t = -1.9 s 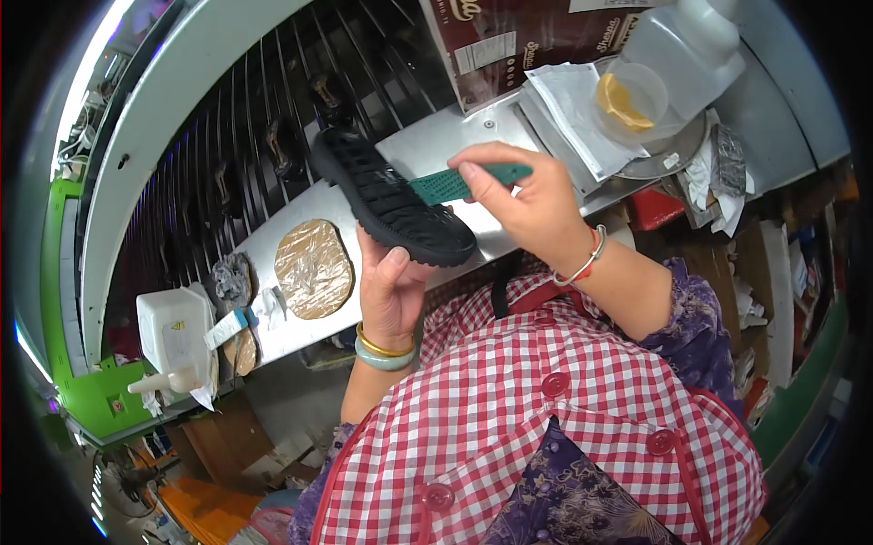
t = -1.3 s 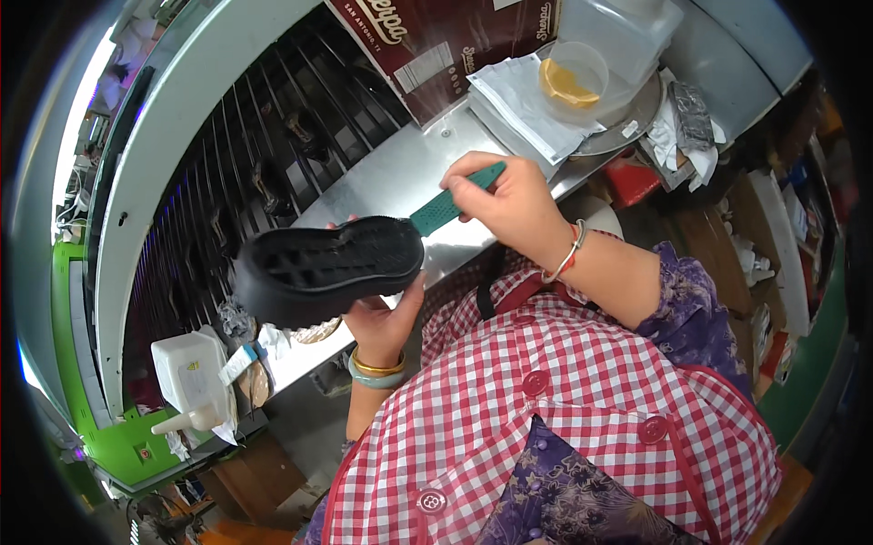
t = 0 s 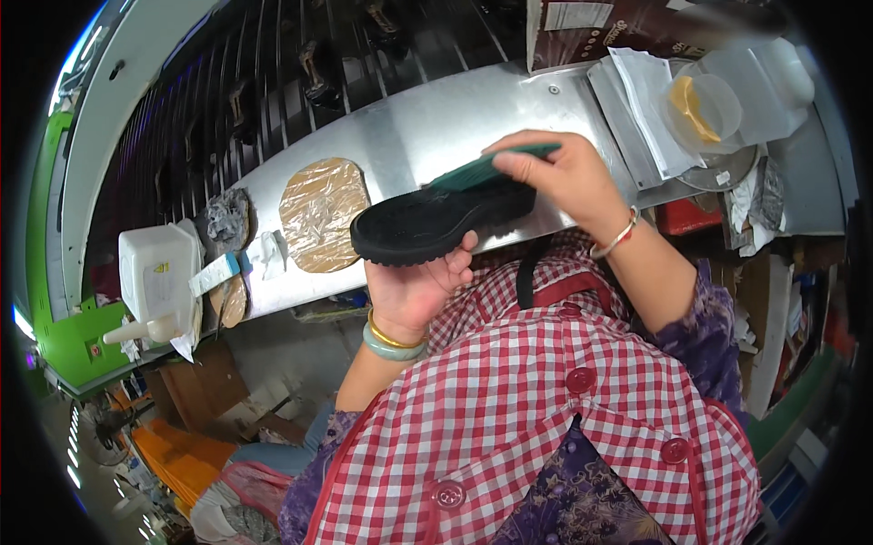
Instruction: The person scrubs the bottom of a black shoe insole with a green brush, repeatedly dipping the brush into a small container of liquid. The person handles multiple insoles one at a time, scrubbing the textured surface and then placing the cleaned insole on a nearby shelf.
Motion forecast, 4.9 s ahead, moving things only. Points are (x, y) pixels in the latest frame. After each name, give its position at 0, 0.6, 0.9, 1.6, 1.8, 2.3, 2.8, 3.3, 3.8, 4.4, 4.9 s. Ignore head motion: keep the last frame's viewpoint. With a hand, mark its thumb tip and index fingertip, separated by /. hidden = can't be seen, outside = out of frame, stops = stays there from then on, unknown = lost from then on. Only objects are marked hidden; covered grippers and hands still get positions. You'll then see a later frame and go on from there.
green brush: (488, 166) (549, 138) (542, 139) (558, 188) (565, 201) (665, 184) (575, 151) (559, 148) (686, 136) (727, 118) (712, 119)
black shoe sole: (439, 218) (458, 218) (499, 214) (501, 204) (496, 203) (570, 7) hidden hidden hidden hidden hidden
black shoe sole: hidden hidden hidden hidden hidden hidden hidden hidden (471, 177) (512, 176) (539, 155)
left hand: (369, 222)/(446, 202) (394, 223)/(470, 201) (496, 252)/(479, 188) (511, 246)/(476, 179) (505, 243)/(474, 183) (574, 40)/outside unknown
right hand: (507, 161)/(496, 156) (557, 128)/(552, 127) (553, 128)/(548, 129) (568, 176)/(565, 174) (574, 197)/(572, 192) (683, 190)/(675, 178) (584, 178)/(589, 155) (564, 173)/(564, 148) (705, 150)/(702, 130) (743, 113)/(732, 107) (727, 111)/(720, 109)

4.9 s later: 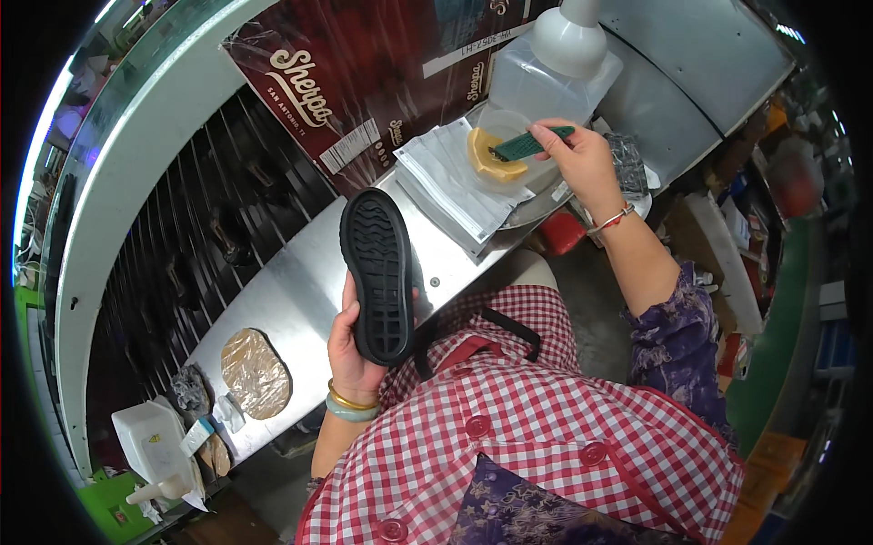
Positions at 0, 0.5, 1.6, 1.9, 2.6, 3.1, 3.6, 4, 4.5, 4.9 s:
green brush: (529, 143) (512, 179) (399, 331) (382, 331) (448, 316) (537, 145) (498, 190) (404, 250) (397, 321) (387, 349)
black shoe sole: (378, 277) (374, 281) (373, 291) (387, 356) (395, 349) (350, 310) (362, 282) (364, 283) (360, 280) (383, 303)
left hand: (355, 305)/(362, 261) (322, 302)/(362, 265) (306, 306)/(374, 271) (318, 300)/(413, 290) (324, 294)/(402, 312) (292, 336)/(337, 311) (325, 318)/(368, 293) (319, 326)/(374, 289) (316, 321)/(372, 290) (325, 311)/(388, 300)
right hand: (539, 127)/(536, 126) (545, 154)/(527, 161) (402, 310)/(393, 311) (371, 318)/(374, 322) (450, 297)/(448, 301) (549, 130)/(543, 128) (535, 164)/(515, 167) (428, 232)/(407, 227) (410, 306)/(392, 303) (393, 326)/(380, 332)

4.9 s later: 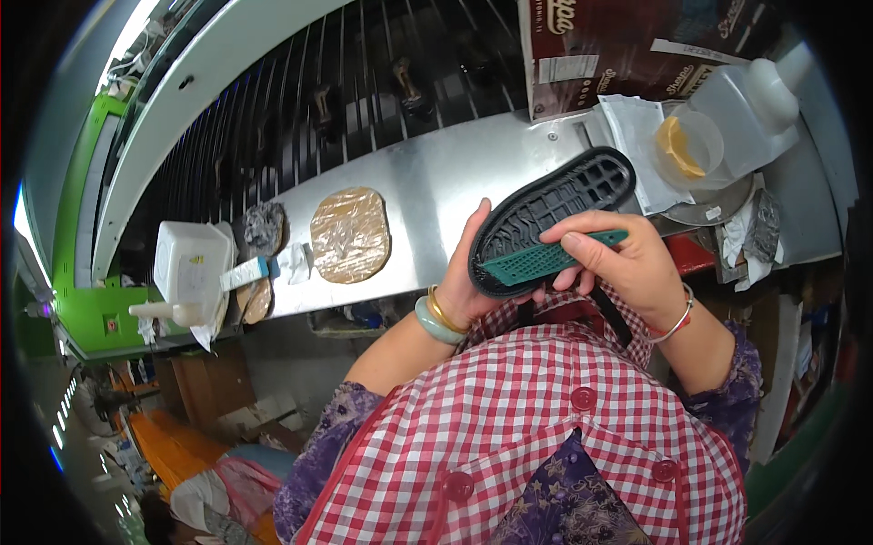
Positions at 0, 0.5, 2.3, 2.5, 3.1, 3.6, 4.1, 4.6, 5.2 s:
green brush: (548, 258) (548, 259) (619, 162) (519, 194) (484, 224) (551, 187) (561, 181) (574, 206) (621, 237)
black shoe sole: (548, 218) (519, 261) (521, 217) (502, 248) (470, 260) (455, 251) (516, 252) (522, 253) (527, 232)
left hand: (478, 200)/(547, 220) (492, 210)/(538, 242) (461, 216)/(506, 195) (435, 236)/(493, 234) (414, 245)/(465, 235) (404, 242)/(469, 236) (497, 263)/(500, 225) (521, 274)/(507, 228) (507, 254)/(505, 226)
right hand: (570, 238)/(548, 239) (556, 243)/(544, 249) (654, 159)/(638, 151) (552, 187)/(536, 177) (506, 208)/(499, 201) (556, 179)/(550, 177) (573, 170)/(565, 168) (580, 195)/(575, 194) (638, 229)/(630, 223)

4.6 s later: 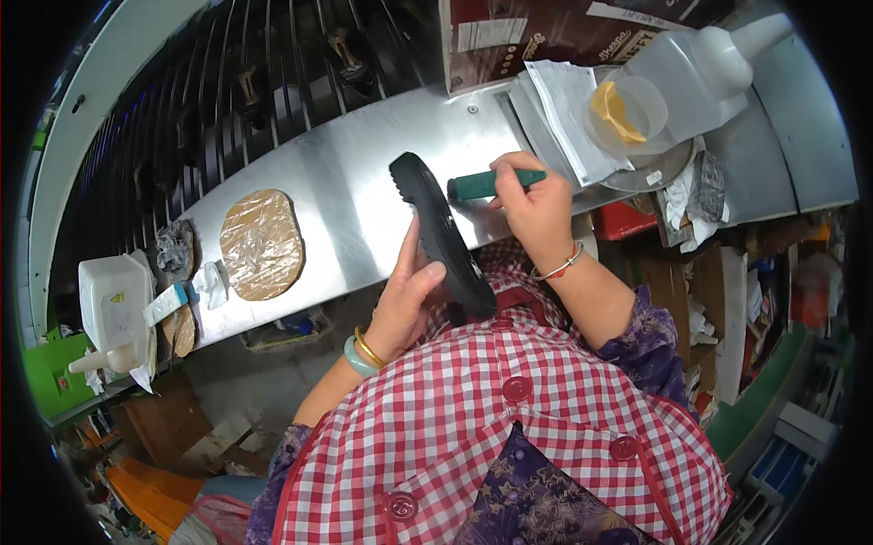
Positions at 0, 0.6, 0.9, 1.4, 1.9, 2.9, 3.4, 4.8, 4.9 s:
green brush: (491, 184) (547, 212) (568, 161) (517, 153) (565, 173) (657, 126) (650, 117) (490, 237) (492, 238)
black shoe sole: (441, 237) (445, 214) (440, 182) outside outside outside hidden hidden hidden
black shoe sole: hidden hidden hidden hidden hidden (434, 186) (445, 186) (446, 170) (455, 183)
left hand: (438, 265)/(420, 214) (421, 244)/(418, 212) (378, 241)/(406, 185) unknown
right hand: (497, 172)/(491, 171) (565, 202)/(555, 196) (593, 179)/(588, 155) (535, 182)/(535, 151) (582, 198)/(580, 168) (676, 122)/(665, 115) (663, 109)/(658, 107) (510, 219)/(491, 213) (508, 220)/(490, 217)

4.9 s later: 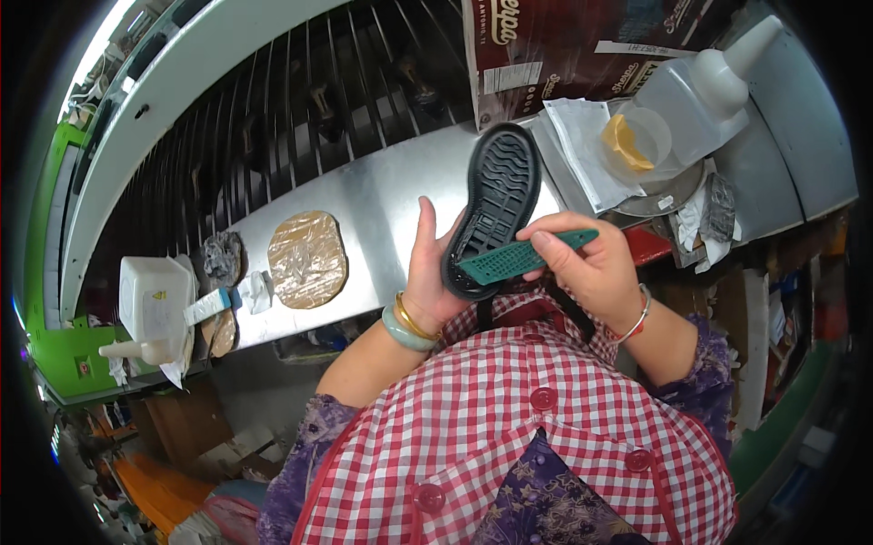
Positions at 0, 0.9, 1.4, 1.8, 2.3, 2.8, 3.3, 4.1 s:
green brush: (525, 256) (539, 254) (673, 148) (662, 155) (582, 153) (529, 233) (502, 262) (503, 230)
black shoe sole: (492, 210) (496, 275) (417, 191) (465, 233) (502, 196) (489, 191) (506, 229) (474, 247)
left hand: (419, 200)/(500, 201) (444, 189)/(507, 248) (361, 204)/(406, 183) (412, 246)/(461, 245) (428, 219)/(500, 208) (424, 214)/(488, 205) (434, 217)/(499, 228) (430, 209)/(483, 221)
right hand: (539, 240)/(523, 238) (541, 234)/(537, 241) (691, 139)/(681, 135) (683, 147)/(672, 146) (613, 149)/(587, 136) (549, 223)/(529, 215) (522, 239)/(498, 245) (521, 211)/(508, 213)

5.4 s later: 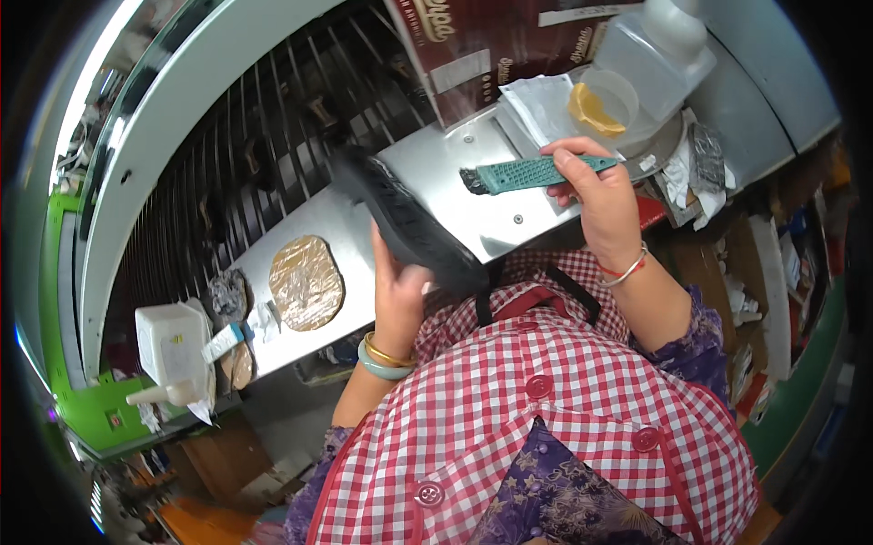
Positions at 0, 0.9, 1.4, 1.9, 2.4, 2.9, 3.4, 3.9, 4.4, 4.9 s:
green brush: (535, 173) (462, 189) (493, 186) (477, 191) (490, 217) (581, 159) (581, 175) (646, 114) (624, 102) (629, 114)
black shoe sole: (406, 221) (405, 269) (426, 265) (457, 252) (463, 250) outside outside outside outside hidden
black shoe sole: (168, 29) (168, 29) (168, 29) (168, 29) (168, 29) (168, 29) (197, 1) (145, 71) (389, 226) (445, 212)
left hand: (416, 256)/(405, 216) (353, 274)/(409, 255) (374, 265)/(430, 242) (449, 277)/(429, 233) (462, 280)/(440, 239) outside outside/(209, 5) (208, 77)/(163, 52) (396, 280)/(406, 234) (409, 229)/(447, 211)
right hand: (556, 160)/(542, 162) (467, 183)/(460, 178) (498, 177)/(498, 179) (483, 179)/(481, 176) (507, 198)/(505, 198) (610, 171)/(599, 153) (611, 182)/(600, 167) (668, 113)/(662, 108) (630, 95)/(630, 92) (648, 104)/(638, 106)

